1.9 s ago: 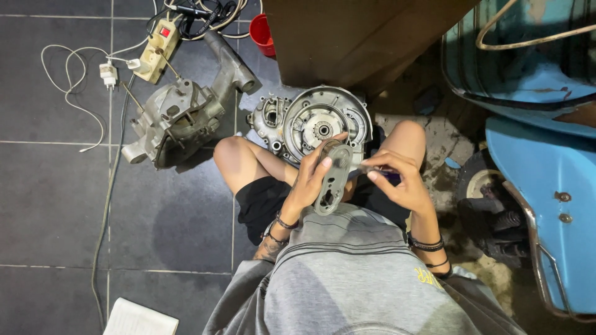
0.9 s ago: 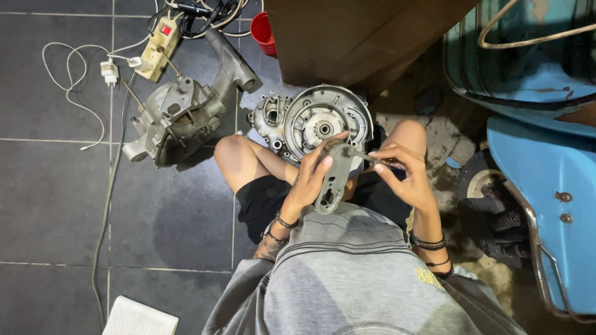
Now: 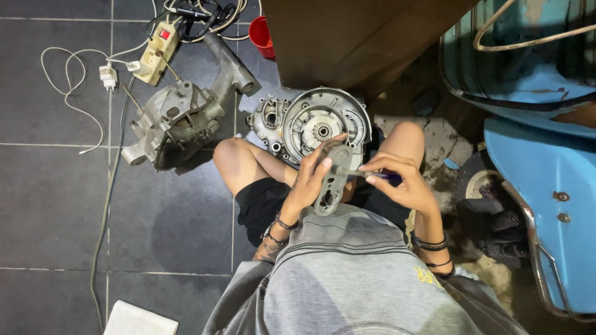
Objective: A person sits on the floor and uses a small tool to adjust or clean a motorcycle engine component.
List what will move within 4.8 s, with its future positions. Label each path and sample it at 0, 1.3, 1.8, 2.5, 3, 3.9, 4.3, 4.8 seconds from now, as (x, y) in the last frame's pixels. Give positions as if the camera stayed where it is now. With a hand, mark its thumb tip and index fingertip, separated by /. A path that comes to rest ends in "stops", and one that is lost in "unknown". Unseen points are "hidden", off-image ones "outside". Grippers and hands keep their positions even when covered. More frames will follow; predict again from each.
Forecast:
oval metal air filter: (332, 179) (332, 178) (332, 179) (332, 179) (331, 180) (333, 182) (335, 177) (341, 137)
blue-handled toothbrush: (372, 174) (375, 171) (376, 165) (379, 168) (377, 170) (375, 163) (378, 160) (377, 166)
left hand: (329, 157)/(345, 137) (328, 158)/(344, 137) (329, 157)/(344, 136) (330, 158)/(345, 137) (330, 158)/(344, 138) (329, 162)/(342, 142) (333, 159)/(343, 134) (338, 140)/(332, 101)
right hand: (367, 175)/(363, 166) (369, 175)/(364, 166) (373, 170)/(368, 160) (372, 171)/(367, 161) (371, 174)/(365, 164) (370, 170)/(365, 160) (374, 164)/(369, 152) (374, 172)/(373, 161)

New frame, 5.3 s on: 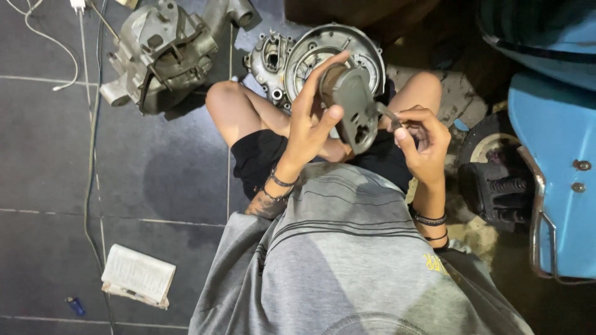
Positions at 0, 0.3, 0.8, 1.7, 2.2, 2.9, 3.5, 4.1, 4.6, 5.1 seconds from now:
oval metal air filter: (351, 106) (354, 107) (375, 123) (358, 137) (344, 131) stops
blue-handled toothbrush: (399, 123) (398, 135) (432, 116) (428, 118) (407, 120) (392, 124) (391, 125) (391, 125) (401, 121) (401, 121)
left hand: (344, 110)/(340, 59) (340, 120)/(328, 70) (359, 139)/(358, 98) (364, 151)/(357, 111) (344, 129)/(339, 92) (340, 129)/(335, 93) (346, 132)/(337, 93) (349, 132)/(343, 94) stops
right hand: (395, 133)/(397, 118) (380, 162)/(384, 110) (405, 119)/(403, 104) (441, 115)/(408, 93) (406, 124)/(412, 95) (389, 131)/(390, 107) (388, 128)/(385, 108) (387, 127)/(384, 109) (395, 124)/(392, 105) (394, 124)/(392, 105)

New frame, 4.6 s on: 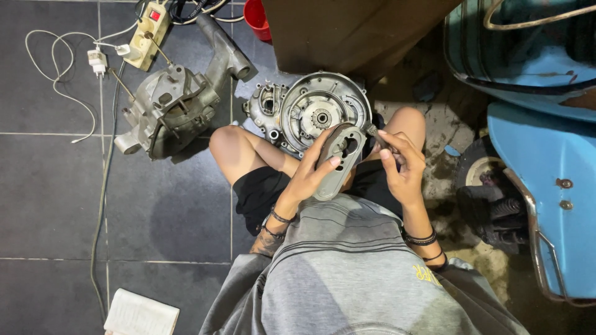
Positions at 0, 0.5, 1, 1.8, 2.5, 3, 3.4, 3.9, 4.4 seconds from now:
blue-handled toothbrush: (386, 146) (386, 146) (381, 147) (379, 149) (373, 150) (368, 156) (372, 152) (365, 159) (375, 150)
right hand: (381, 149)/(377, 133) (380, 149)/(377, 132) (376, 150)/(370, 136) (375, 151)/(369, 138) (370, 153)/(364, 139) (365, 156)/(358, 143) (367, 155)/(360, 141) (362, 159)/(355, 145) (370, 153)/(363, 138)

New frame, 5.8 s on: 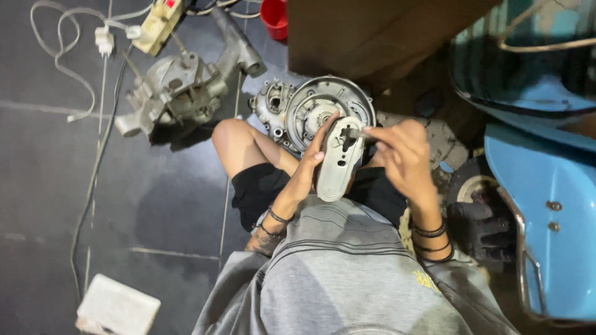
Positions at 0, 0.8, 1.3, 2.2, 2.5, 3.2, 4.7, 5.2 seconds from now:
oval metal air filter: (339, 158) (316, 192) (320, 174) (400, 137) (381, 123) (372, 111) (345, 125) (343, 126)
blue-handled toothbrush: (380, 141) (352, 137) (355, 170) (466, 107) (442, 100) (419, 85) hidden hidden
left hand: (329, 150)/(339, 111) (286, 195)/(289, 147) (289, 169)/(291, 135) (372, 132)/(398, 96) (354, 117)/(368, 96) (367, 126)/(363, 90) (328, 127)/(334, 99) (326, 128)/(330, 99)
right hand: (380, 141)/(368, 129) (349, 142)/(334, 141) (352, 179)/(340, 174) (437, 122)/(458, 104) (415, 114)/(433, 93) (391, 112)/(402, 93) unknown

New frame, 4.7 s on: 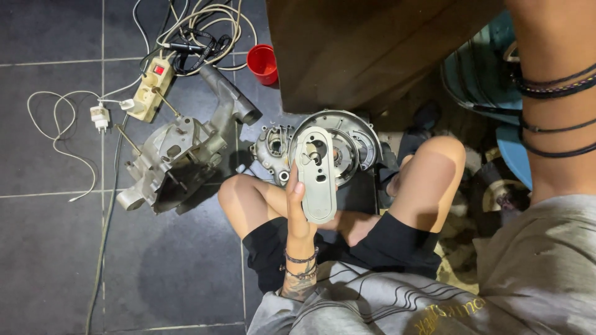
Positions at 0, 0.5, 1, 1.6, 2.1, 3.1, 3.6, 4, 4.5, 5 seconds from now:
oval metal air filter: (316, 174) (314, 176) (314, 175) (313, 169) (311, 153) (317, 158) (327, 149) (335, 157) stops
blue-handled toothbrush: hidden hidden (409, 46) (344, 138) (346, 111) (363, 127) (357, 108) (368, 118) (376, 118) (376, 123)
left hand: (299, 181)/(300, 151) (298, 182)/(297, 152) (301, 187)/(307, 152) (298, 183)/(300, 150) (308, 174)/(290, 137) (322, 154)/(302, 133) (332, 171)/(302, 128) (346, 168)/(312, 125) (345, 177)/(319, 128) (345, 178)/(319, 130)

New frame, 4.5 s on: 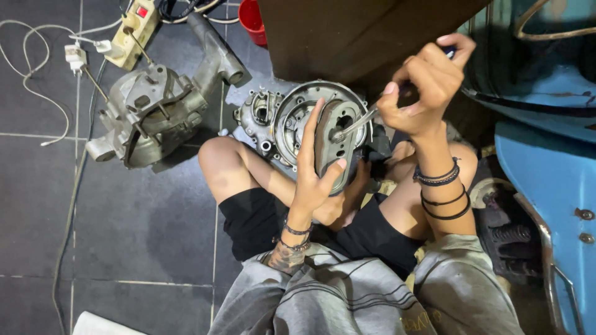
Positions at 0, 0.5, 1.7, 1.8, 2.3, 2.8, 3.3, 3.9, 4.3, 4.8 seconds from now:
oval metal air filter: (337, 143) (336, 145) (330, 141) (333, 142) (337, 146) (318, 144) (328, 148) (325, 144) (327, 143) (315, 137)
blue-handled toothbrush: (387, 100) (386, 107) (382, 92) (396, 84) (395, 88) (371, 95) (378, 101) (376, 101) (376, 94) (366, 108)
left hand: (345, 163)/(322, 106) (345, 164)/(322, 109) (335, 156)/(312, 104) (335, 157)/(312, 104) (339, 162)/(318, 108) (327, 165)/(297, 110) (335, 167)/(307, 109) (335, 162)/(304, 109) (334, 163)/(301, 108) (313, 143)/(285, 102)
right hand: (389, 85)/(400, 91) (387, 86)/(393, 97) (374, 72)/(386, 91) (392, 61)/(399, 81) (389, 65)/(396, 85) (364, 75)/(374, 92) (369, 77)/(380, 98) (368, 77)/(381, 101) (374, 71)/(382, 91) (382, 112)/(372, 101)

